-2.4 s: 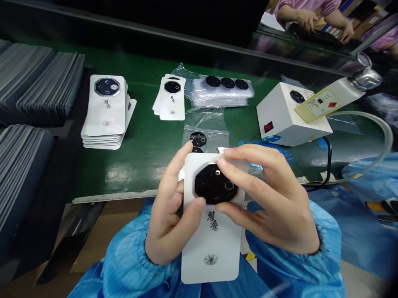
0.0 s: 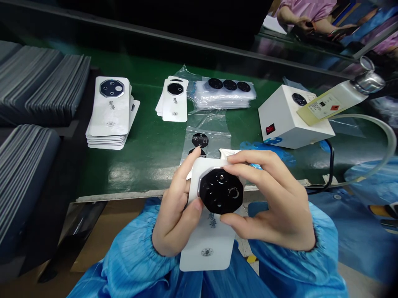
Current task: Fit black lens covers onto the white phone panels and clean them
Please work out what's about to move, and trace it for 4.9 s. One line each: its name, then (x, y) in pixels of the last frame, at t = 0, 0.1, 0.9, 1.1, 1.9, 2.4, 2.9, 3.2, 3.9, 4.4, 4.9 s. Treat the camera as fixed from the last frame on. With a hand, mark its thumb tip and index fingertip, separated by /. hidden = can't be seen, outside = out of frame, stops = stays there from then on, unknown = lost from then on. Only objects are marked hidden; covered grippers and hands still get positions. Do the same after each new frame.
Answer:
white phone back panel: (210, 219) (208, 218) (200, 206) (200, 210) (205, 229) (208, 231) (212, 232) (212, 235) (215, 234) hidden hidden
black octagonal lens cover: (221, 191) (221, 190) (215, 173) (213, 173) (274, 199) (273, 198) (282, 190) (286, 191) (293, 193) hidden hidden
left hand: (203, 196)/(196, 148) (202, 191)/(197, 148) (196, 185)/(204, 152) (198, 187)/(202, 154) (199, 195)/(197, 157) (198, 187)/(204, 161) (197, 182)/(203, 154) (199, 186)/(202, 151) (210, 186)/(208, 147) (217, 182)/(221, 130) (221, 188)/(226, 133)
right hand: (218, 215)/(225, 171) (218, 211)/(224, 170) (213, 177)/(216, 164) (211, 181)/(216, 165) (315, 249)/(277, 168) (306, 239)/(275, 168) (318, 230)/(281, 160) (314, 222)/(287, 157) unknown

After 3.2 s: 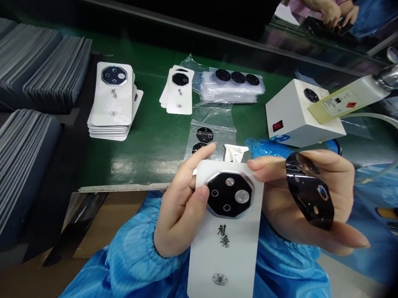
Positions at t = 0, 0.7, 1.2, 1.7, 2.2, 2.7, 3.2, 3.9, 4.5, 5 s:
white phone back panel: (224, 233) (227, 232) hidden hidden hidden hidden hidden hidden (265, 249) (157, 177)
black octagonal lens cover: (310, 190) (318, 193) hidden hidden hidden hidden hidden hidden hidden (211, 173)
left hand: (208, 181)/(212, 145) (219, 182)/(218, 140) (233, 178)/(241, 120) (237, 185)/(248, 122) (248, 188)/(249, 119) (230, 180)/(246, 123) (244, 183)/(244, 122) (232, 184)/(237, 125) (219, 173)/(215, 124) (135, 131)/(139, 118)

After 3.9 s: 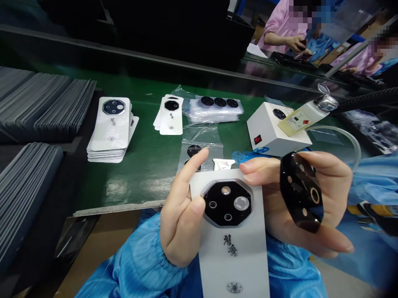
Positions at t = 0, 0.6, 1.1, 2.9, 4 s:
white phone back panel: (231, 240) (225, 236) (151, 195) hidden (203, 214)
black octagonal lens cover: (302, 192) (289, 189) (200, 186) hidden hidden
small white cleaning cloth: (223, 164) (223, 164) (223, 164) (252, 170) (195, 208)
left hand: (207, 192)/(206, 149) (199, 185)/(194, 147) (132, 155)/(136, 143) unknown

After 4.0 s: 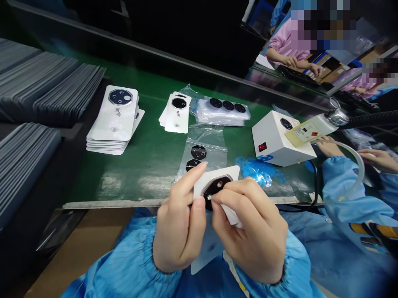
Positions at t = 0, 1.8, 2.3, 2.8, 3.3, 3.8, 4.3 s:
white phone back panel: (213, 219) hidden (212, 216) (214, 225) (216, 235) (216, 233) (212, 231)
small white cleaning cloth: (230, 214) (246, 229) (232, 214) (248, 226) (268, 230) (265, 222) (253, 222)
right hand: (219, 201)/(212, 205) (230, 210)/(224, 214) (221, 199)/(214, 206) (232, 209)/(226, 217) (252, 211)/(252, 218) (248, 212)/(249, 215) (255, 209)/(259, 210)

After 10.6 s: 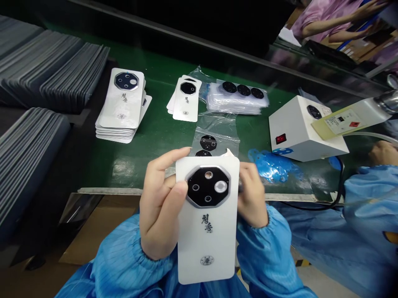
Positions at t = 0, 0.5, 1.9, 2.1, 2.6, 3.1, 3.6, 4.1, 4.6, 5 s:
white phone back panel: (207, 221) (208, 221) (210, 225) (211, 225) (210, 225) (208, 224) (206, 221) (208, 219) (208, 231) (210, 231)
black octagonal lens cover: hidden (218, 192) (219, 194) (219, 194) (219, 195) (225, 197) (226, 187) (224, 191) (284, 178) (254, 189)
left hand: (188, 177)/(187, 150) (196, 178)/(205, 156) (205, 189)/(212, 159) (205, 190)/(213, 160) (204, 190)/(212, 160) (203, 185)/(216, 159) (207, 186)/(218, 163) (210, 188)/(217, 162) (201, 182)/(210, 164) (204, 181)/(210, 164)

